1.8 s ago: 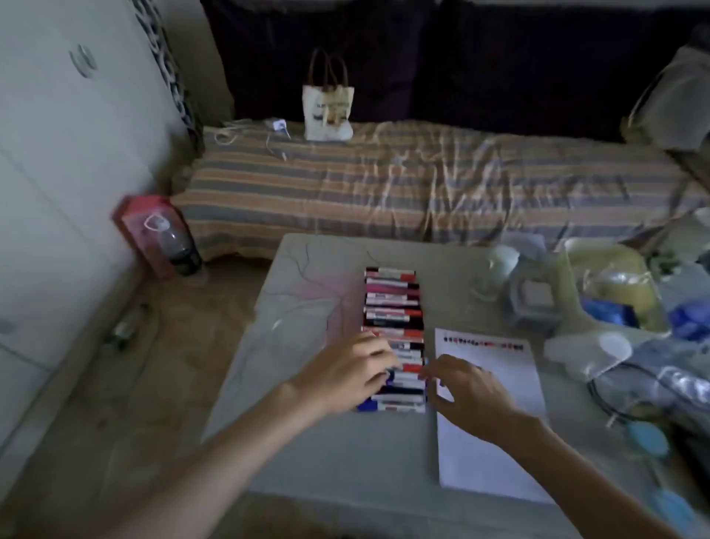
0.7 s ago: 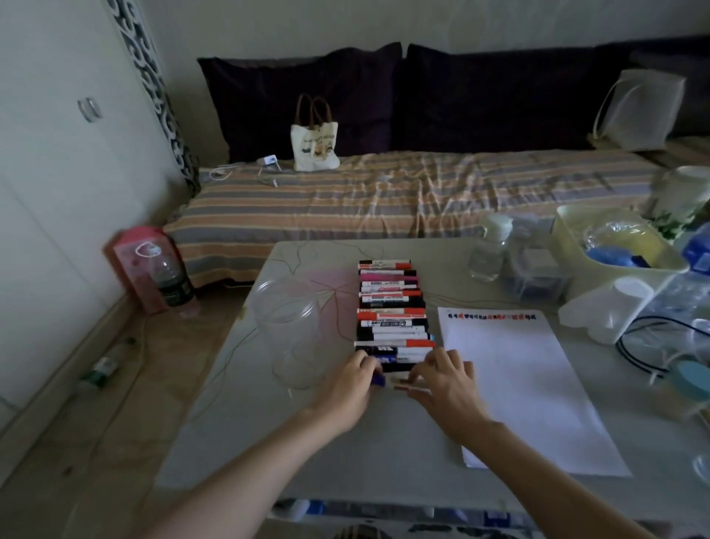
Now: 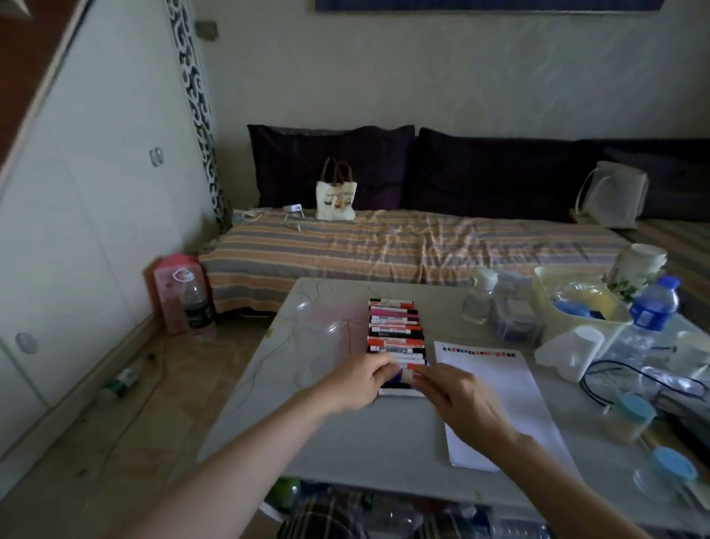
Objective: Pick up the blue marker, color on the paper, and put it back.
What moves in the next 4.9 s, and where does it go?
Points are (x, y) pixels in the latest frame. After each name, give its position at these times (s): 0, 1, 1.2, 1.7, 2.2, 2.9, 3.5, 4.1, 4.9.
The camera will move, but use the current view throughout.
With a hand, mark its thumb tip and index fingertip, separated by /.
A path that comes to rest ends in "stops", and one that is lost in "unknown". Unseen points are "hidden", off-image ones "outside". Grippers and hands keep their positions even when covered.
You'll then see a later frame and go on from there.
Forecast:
white marker with blue cap: (408, 377) (438, 375) (448, 367) (514, 358) (486, 341) (472, 344) stops
left hand: (396, 363)/(396, 373) (389, 320)/(394, 327) (401, 334)/(406, 339) (429, 348)/(440, 348) (456, 372)/(444, 370) (457, 385)/(445, 370) stops
right hand: (415, 380)/(413, 376) (425, 372)/(424, 379) (442, 362)/(436, 350) (482, 348)/(479, 350) (462, 343)/(460, 349) (451, 348)/(455, 356) stops

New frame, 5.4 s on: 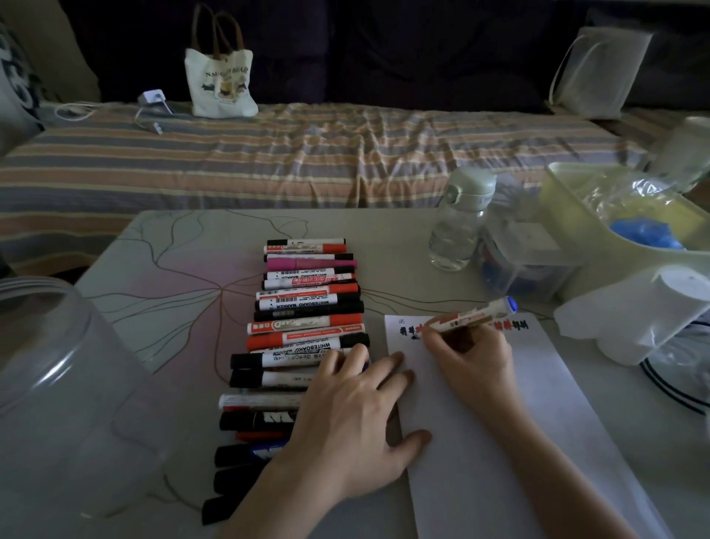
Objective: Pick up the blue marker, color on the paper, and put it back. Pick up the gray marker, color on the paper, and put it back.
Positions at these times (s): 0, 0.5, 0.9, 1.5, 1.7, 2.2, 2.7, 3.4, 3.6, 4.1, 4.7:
white marker with blue cap: (470, 318) (561, 348) (605, 471) (557, 473) (577, 485) (553, 468) (463, 416) (418, 300) (421, 309) stops
gray marker with black cap: (224, 508) (224, 508) (224, 508) (224, 508) (224, 508) (224, 508) (224, 508) (224, 508) (224, 508) outside outside
left hand: (433, 432)/(408, 375) (362, 372)/(407, 347) (378, 415)/(361, 387) (374, 422)/(372, 415) (386, 418)/(378, 411) (444, 432)/(423, 422) (390, 397)/(374, 390) (342, 422)/(329, 413) (334, 451)/(312, 441) (260, 533)/(261, 503) (365, 422)/(386, 402)
right hand: (427, 329)/(431, 340) (498, 323)/(483, 331) (546, 422)/(530, 459) (501, 443)/(477, 462) (517, 445)/(496, 471) (521, 455)/(478, 458) (494, 431)/(484, 412) (441, 303)/(424, 295) (391, 360)/(383, 342) (324, 538)/(330, 507) (414, 467)/(402, 492)

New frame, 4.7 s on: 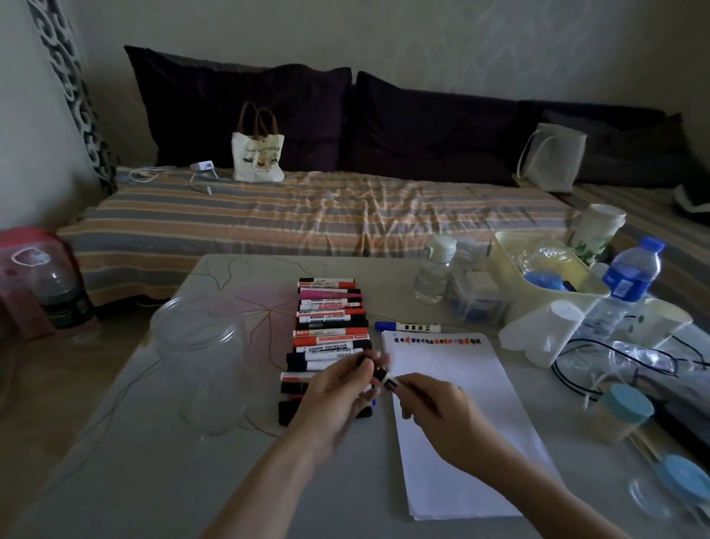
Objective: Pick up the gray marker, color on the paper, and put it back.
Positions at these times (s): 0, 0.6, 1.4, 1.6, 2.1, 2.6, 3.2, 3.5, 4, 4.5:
gray marker with black cap: (396, 387) (450, 391) (455, 321) (433, 316) (431, 322) (431, 324) (429, 325) (430, 325) (444, 318) (462, 356)
left hand: (373, 364)/(383, 358) (379, 329)/(383, 334) (398, 376)/(398, 366) (400, 374)/(399, 366) (397, 376)/(397, 369) (397, 376)/(396, 370) (399, 377)/(397, 371) (399, 376)/(398, 370) (398, 371)/(399, 356) (378, 357)/(385, 349)
right hand: (396, 387)/(390, 401) (445, 396)/(438, 384) (424, 322)/(420, 330) (405, 330)/(405, 336) (405, 337)/(406, 344) (406, 338)/(408, 345) (403, 339)/(406, 346) (405, 338)/(406, 346) (413, 324)/(412, 326) (438, 344)/(430, 351)

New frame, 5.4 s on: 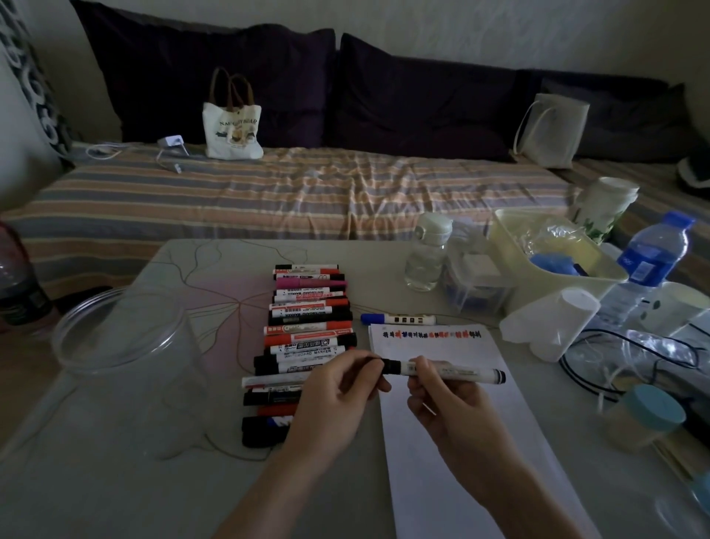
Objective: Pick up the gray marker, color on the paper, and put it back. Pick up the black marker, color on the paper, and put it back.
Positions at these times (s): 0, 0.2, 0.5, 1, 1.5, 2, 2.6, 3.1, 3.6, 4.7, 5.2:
gray marker with black cap: (442, 371) (443, 373) (406, 364) (400, 298) (392, 312) (402, 313) stops
all-black marker: (266, 439) (266, 439) (266, 439) (266, 439) (317, 424) (364, 415) (406, 426) (423, 394) (473, 338) (413, 322) (414, 323)
left hand: (379, 361)/(391, 363) (384, 365)/(395, 362) (355, 358)/(367, 348) (336, 431)/(324, 395) (320, 426)/(315, 422) (371, 412)/(363, 396) (366, 365)/(384, 361) (370, 360)/(372, 355) (381, 364)/(385, 354) (394, 378)/(390, 368) (392, 379)/(390, 369)
right hand: (419, 363)/(406, 366) (422, 364)/(406, 369) (452, 362)/(447, 341) (405, 296)/(402, 299) (410, 311)/(388, 299) (383, 398)/(378, 417) (393, 395)/(376, 416) (411, 390)/(398, 364) (449, 327)/(433, 331) (391, 335)/(394, 338) (392, 336)/(395, 340)

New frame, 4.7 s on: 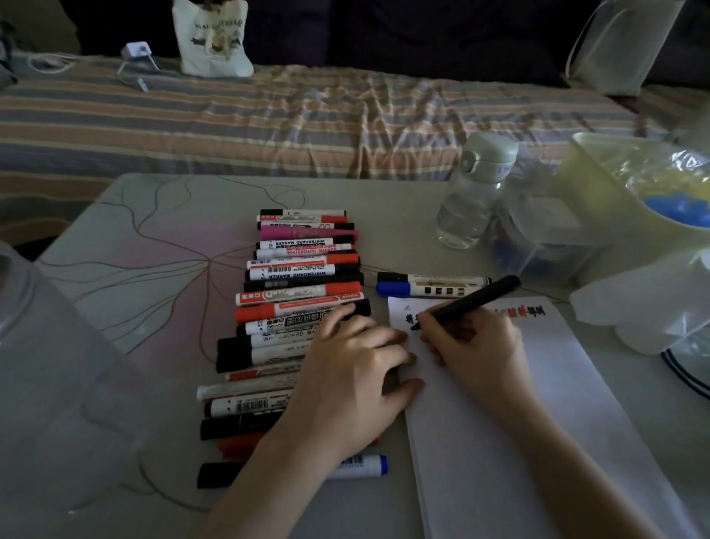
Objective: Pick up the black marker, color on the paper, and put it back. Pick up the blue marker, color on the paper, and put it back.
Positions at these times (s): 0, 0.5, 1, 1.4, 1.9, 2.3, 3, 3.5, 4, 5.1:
all-black marker: (468, 302) (467, 302) (465, 304) (467, 303) (509, 298) (479, 312) (456, 316) (451, 343) (452, 260) (443, 256)
blue and white marker with black cap: (338, 468) (338, 468) (338, 468) (338, 468) (338, 468) (338, 468) (338, 468) (338, 468) (338, 468) (360, 487)
left hand: (428, 382)/(420, 362) (426, 382)/(420, 364) (421, 381)/(418, 366) (386, 371)/(415, 361) (399, 310)/(400, 285) (384, 309)/(380, 289) (402, 323)/(396, 306) (400, 342)/(398, 322) (351, 378)/(346, 352) (296, 470)/(337, 447)
right hand: (422, 314)/(426, 319) (423, 314)/(426, 320) (421, 316)/(423, 316) (423, 315)/(426, 319) (453, 294)/(446, 291) (449, 303)/(439, 315) (437, 315)/(425, 326) (509, 329)/(480, 340) (460, 258)/(456, 256) (341, 482)/(347, 440)

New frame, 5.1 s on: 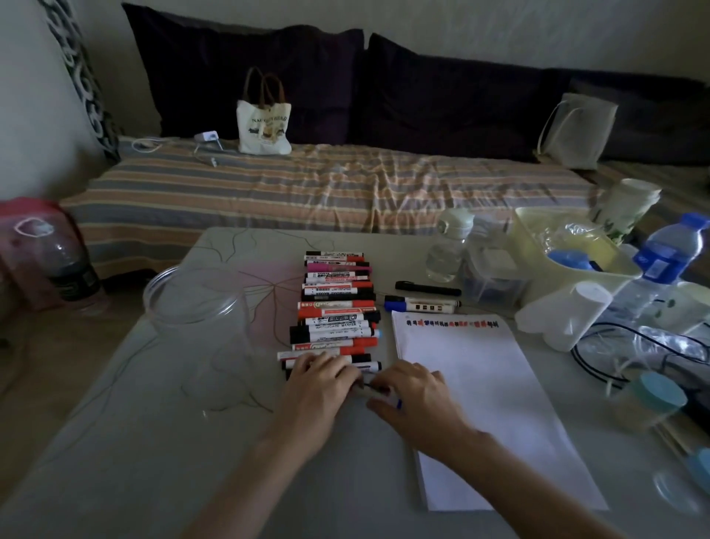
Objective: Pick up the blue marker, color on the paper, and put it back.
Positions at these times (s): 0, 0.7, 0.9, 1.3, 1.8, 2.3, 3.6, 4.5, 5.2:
blue and white marker with black cap: (375, 392) (412, 370) (417, 371) (450, 368) (467, 333) (474, 310) (450, 313) (452, 314) (477, 338)
left hand: (338, 395)/(361, 382) (386, 346)/(395, 334) (388, 338)/(400, 329) (359, 316)/(368, 319) (406, 343)/(412, 330) (416, 358)/(408, 349) (415, 353)/(410, 353) (407, 361)/(409, 351) (396, 330)/(394, 318)
right hand: (365, 395)/(367, 380) (423, 374)/(403, 395) (427, 377)/(410, 392) (448, 373)/(444, 367) (473, 346)/(463, 311) (449, 302)/(439, 307) (416, 321)/(421, 322) (419, 323)/(421, 322) (444, 336)/(441, 338)

